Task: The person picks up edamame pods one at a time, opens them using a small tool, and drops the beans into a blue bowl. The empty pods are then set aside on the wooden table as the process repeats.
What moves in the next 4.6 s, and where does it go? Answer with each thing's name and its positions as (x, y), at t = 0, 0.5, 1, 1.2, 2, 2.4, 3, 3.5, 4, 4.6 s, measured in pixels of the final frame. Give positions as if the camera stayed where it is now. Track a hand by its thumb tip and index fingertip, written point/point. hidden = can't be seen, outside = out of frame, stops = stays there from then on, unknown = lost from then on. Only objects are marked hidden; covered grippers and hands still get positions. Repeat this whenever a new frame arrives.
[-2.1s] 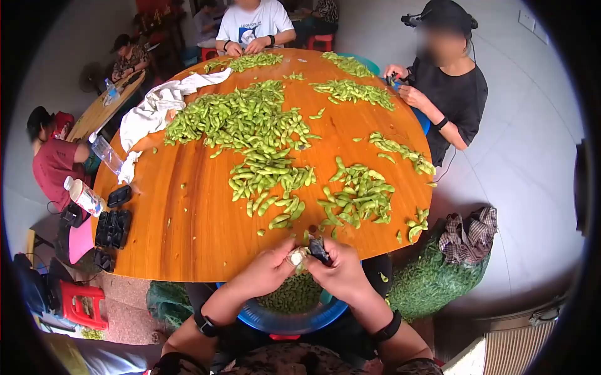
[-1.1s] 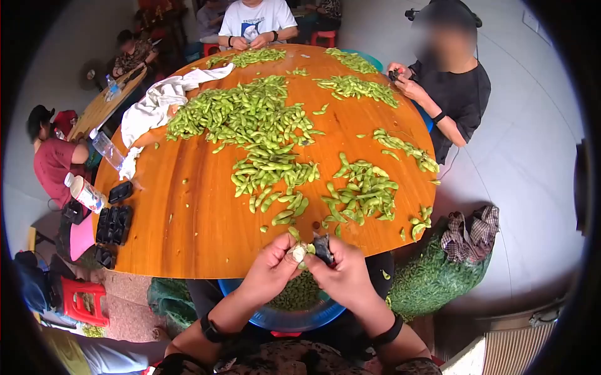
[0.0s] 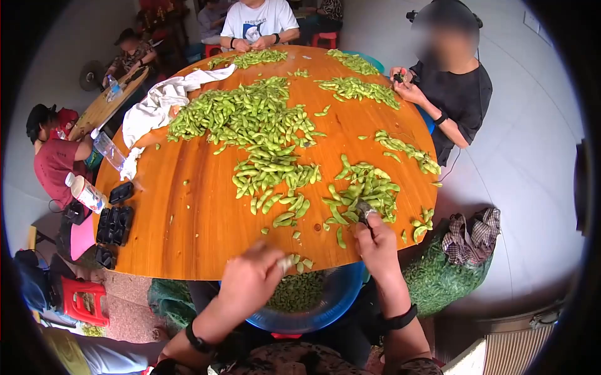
small black shelling tool: (364, 214) (318, 229) (311, 238) (309, 237) (310, 233) (307, 232) (307, 237) (302, 235) (302, 243) (301, 241)
green edamame pod: (284, 217) (292, 223) (298, 231) (297, 231) (293, 231) (296, 221) (295, 225) (287, 226) (285, 234) (285, 228)
left hand: (287, 272)/(288, 257) (279, 237)/(281, 224) (292, 243)/(297, 227) (292, 242)/(296, 228) (284, 233)/(295, 222) (288, 241)/(293, 218) (286, 239)/(295, 223) (291, 236)/(294, 221) (282, 235)/(291, 227) (286, 240)/(294, 232)
right hand: (360, 224)/(359, 228) (317, 237)/(316, 245) (310, 246)/(309, 257) (307, 249)/(304, 252) (311, 238)/(303, 236) (305, 237)/(302, 239) (308, 242)/(300, 241) (301, 247)/(301, 241) (300, 252)/(295, 247) (296, 250)/(291, 242)

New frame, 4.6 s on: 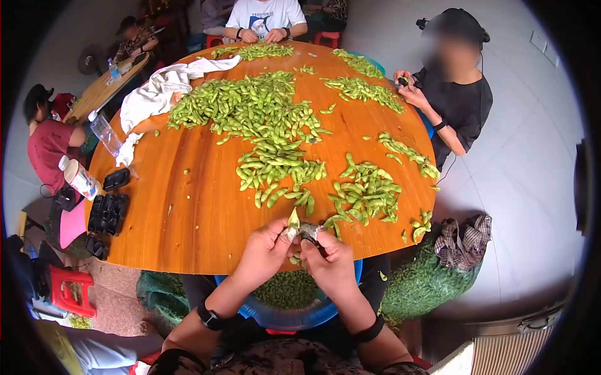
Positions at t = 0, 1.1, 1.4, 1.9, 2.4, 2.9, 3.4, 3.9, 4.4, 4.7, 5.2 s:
small black shelling tool: (309, 236) (316, 221) (313, 230) (314, 235) (316, 230) (316, 229) (333, 221) (326, 234) (318, 232) stops
green edamame pod: (276, 197) (292, 212) (298, 226) (300, 231) (298, 228) (299, 224) (317, 217) (323, 206) stops
left hand: (293, 235)/(301, 227) (281, 218)/(284, 209) (289, 238)/(299, 216) (294, 241)/(301, 221) (289, 229)/(302, 215) (297, 230)/(302, 223) (284, 235)/(296, 227) (286, 246)/(291, 236) (300, 232)/(307, 221) stops
right hand: (304, 245)/(299, 237) (317, 232)/(311, 225) (313, 238)/(310, 245) (312, 238)/(306, 236) (315, 234)/(310, 236) (313, 236)/(306, 230) (334, 228)/(327, 216) (326, 241)/(328, 236) (319, 240)/(310, 240) (319, 240)/(309, 242) (319, 242)/(311, 245)

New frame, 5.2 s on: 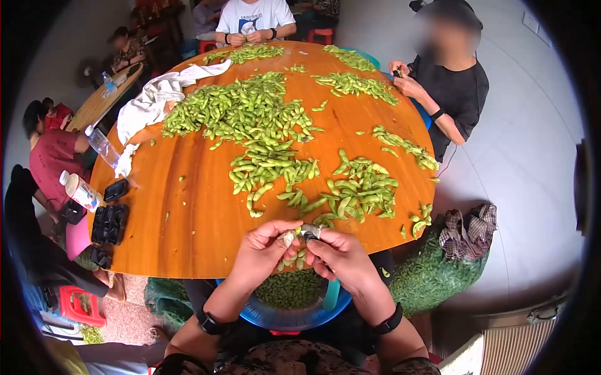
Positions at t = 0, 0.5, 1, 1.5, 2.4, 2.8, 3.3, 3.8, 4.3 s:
small black shelling tool: (309, 235) (311, 237) (311, 238) (309, 246) (312, 222) (314, 226) (308, 239) (311, 238) (364, 205)
green edamame pod: (294, 202) (294, 202) (294, 202) (294, 202) (298, 218) (288, 223) (296, 239) (300, 236) hidden
left hand: (292, 236)/(300, 223) (291, 237)/(300, 225) (292, 242)/(293, 227) (281, 241)/(285, 233) (295, 220)/(295, 211) (284, 234)/(291, 211) (290, 247)/(298, 218) (290, 242)/(301, 223) (274, 248)/(286, 232)
right hand: (311, 242)/(302, 245) (311, 241)/(303, 240) (306, 246)/(300, 237) (304, 253)/(298, 240) (312, 235)/(312, 229) (313, 236)/(308, 238) (304, 246)/(301, 247) (308, 246)/(300, 244) (363, 220)/(360, 211)

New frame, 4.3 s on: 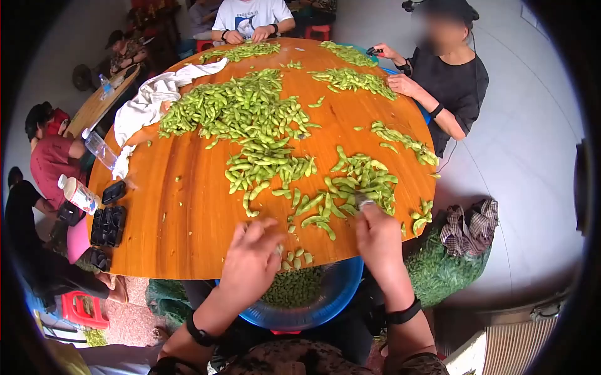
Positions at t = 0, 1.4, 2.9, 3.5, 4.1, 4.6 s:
small black shelling tool: (362, 202) (305, 239) (362, 213) (312, 219) (309, 233) (310, 226)
green edamame pod: (280, 192) (298, 229) hidden hidden hidden hidden
green edamame pod: (258, 189) (258, 189) (258, 189) (298, 216) (296, 227) (295, 222)
left hand: (270, 248)/(282, 232) (286, 241)/(289, 226) (268, 223)/(269, 211) (288, 227)/(296, 211) (291, 240)/(295, 225) (287, 226)/(295, 216)
right hand: (362, 218)/(359, 209) (300, 245)/(292, 241) (360, 231)/(360, 221) (314, 228)/(309, 236) (307, 237)/(301, 236) (308, 231)/(302, 231)

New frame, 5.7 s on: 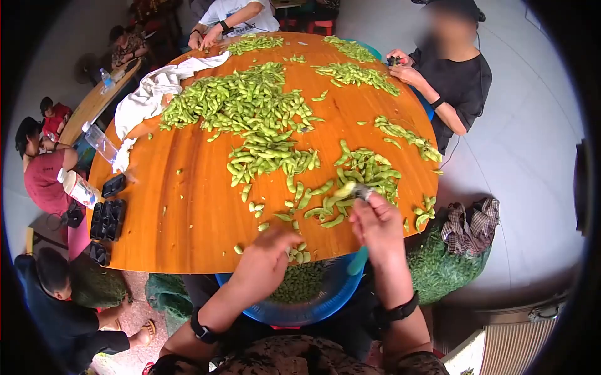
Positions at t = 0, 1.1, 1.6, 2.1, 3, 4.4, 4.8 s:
small black shelling tool: (361, 193) (307, 231) (314, 228) (308, 228) (314, 234) (315, 236) (310, 234)
green edamame pod: (284, 217) (294, 224) (298, 227) (299, 228) (301, 239) (300, 237) hidden
left hand: (285, 250)/(299, 240) (288, 238)/(299, 213) (288, 231)/(301, 216) (288, 224)/(295, 219) (290, 235)/(304, 218) (295, 235)/(302, 215) (295, 238)/(305, 215)
right hand: (357, 203)/(351, 199) (306, 240)/(306, 250) (311, 235)/(302, 234) (311, 237)/(313, 235) (312, 238)/(307, 236) (307, 241)/(313, 235) (306, 242)/(315, 234)

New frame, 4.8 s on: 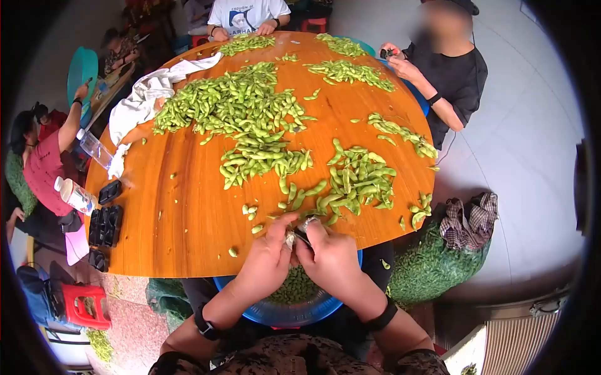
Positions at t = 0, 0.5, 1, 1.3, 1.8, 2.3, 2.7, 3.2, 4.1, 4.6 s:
small black shelling tool: (303, 236) (310, 231) (311, 227) (320, 221) (310, 226) (320, 219) (334, 212) (320, 198) (303, 202) (304, 200)
green edamame pod: hidden hidden hidden (304, 220) (299, 221) (304, 220) (319, 206) hidden hidden hidden
left hand: (288, 241)/(297, 217) (291, 234)/(295, 206) (295, 229)/(311, 200) (296, 224)/(308, 215) (292, 224)/(295, 219) (295, 223)/(303, 214) (293, 226)/(303, 215) (272, 198)/(285, 186) (278, 207)/(301, 186) (280, 191)/(298, 186)
right hand: (300, 244)/(308, 236) (306, 233)/(313, 224) (309, 234)/(317, 228) (306, 227)/(308, 233) (301, 232)/(309, 229) (309, 223)/(308, 229) (322, 214)/(324, 218) (316, 211)/(314, 216) (300, 208)/(292, 210) (304, 205)/(302, 207)

